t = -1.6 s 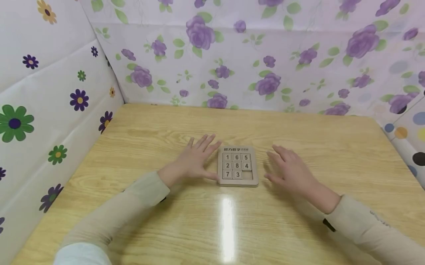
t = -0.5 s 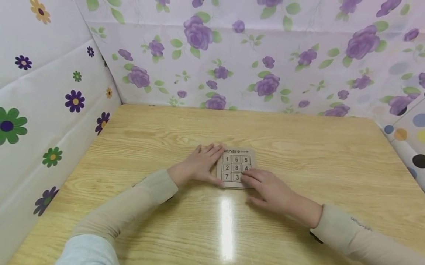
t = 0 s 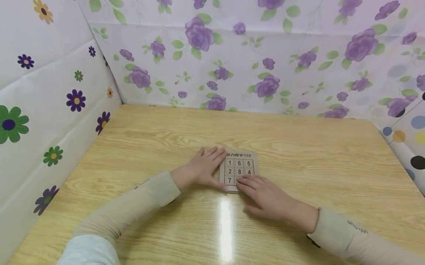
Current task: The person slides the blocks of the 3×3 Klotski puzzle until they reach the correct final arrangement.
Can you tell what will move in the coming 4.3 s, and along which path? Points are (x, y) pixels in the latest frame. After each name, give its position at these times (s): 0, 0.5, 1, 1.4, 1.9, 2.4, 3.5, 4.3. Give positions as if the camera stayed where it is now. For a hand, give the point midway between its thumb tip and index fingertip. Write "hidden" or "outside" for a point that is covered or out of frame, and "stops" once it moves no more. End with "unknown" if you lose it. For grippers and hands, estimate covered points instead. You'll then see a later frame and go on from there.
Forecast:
number 3 tile: (240, 181) (240, 181) (243, 181) (249, 181) hidden hidden hidden (250, 182)
right hand: (237, 193) (237, 194) (241, 194) (247, 194) (237, 193) (233, 189) (239, 185) (251, 193)

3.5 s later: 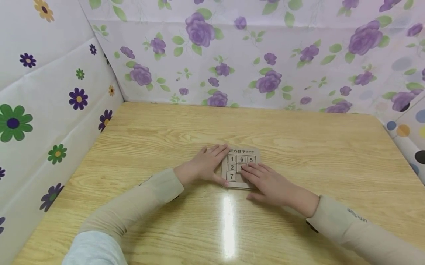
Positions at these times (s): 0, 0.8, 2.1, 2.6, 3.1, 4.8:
number 4 tile: (251, 168) (251, 168) hidden hidden hidden (251, 178)
right hand: (241, 181) (253, 189) (243, 178) (241, 178) (241, 178) (250, 189)

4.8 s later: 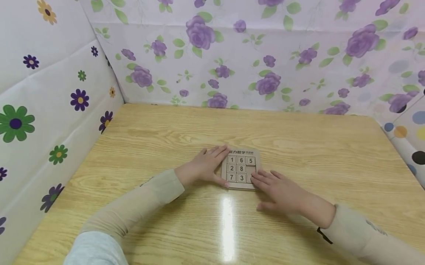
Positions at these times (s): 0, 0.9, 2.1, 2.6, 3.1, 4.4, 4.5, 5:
number 8 tile: (242, 169) (251, 169) hidden (251, 170) (251, 170) (251, 169) (250, 169) (241, 169)
right hand: (250, 190) (247, 181) (241, 181) unknown

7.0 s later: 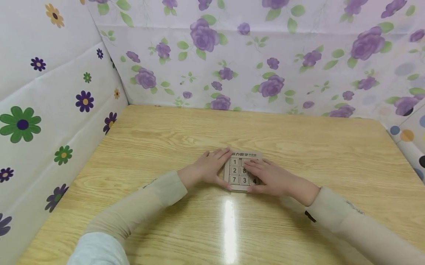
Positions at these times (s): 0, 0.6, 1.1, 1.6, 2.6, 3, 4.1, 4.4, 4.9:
number 8 tile: (244, 171) (244, 171) (244, 171) (244, 165) stops
number 2 tile: (234, 171) (234, 171) (234, 171) (234, 171) (242, 171) stops

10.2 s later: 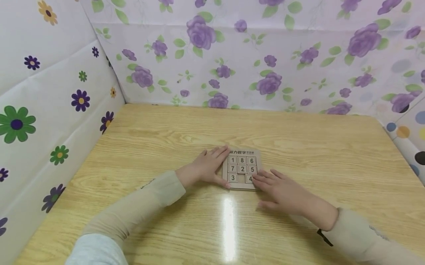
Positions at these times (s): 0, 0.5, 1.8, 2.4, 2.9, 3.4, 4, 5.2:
number 3 tile: (233, 178) (233, 178) (233, 178) (233, 178) (233, 178) (232, 174) (233, 168) (233, 168)
number 4 tile: (251, 179) (242, 178) (242, 178) (242, 178) (242, 178) (242, 178) (241, 178) (233, 177)
number 5 tile: (252, 169) (252, 170) (252, 179) hidden hidden hidden hidden hidden
number 2 tile: (242, 169) (242, 169) (250, 169) hidden hidden hidden (252, 169) (252, 169)
number 7 tile: (232, 169) (232, 169) (232, 169) (237, 169) (241, 169) (242, 169) (242, 169) (242, 178)
right hand: (251, 190) (248, 181) (245, 181) unknown

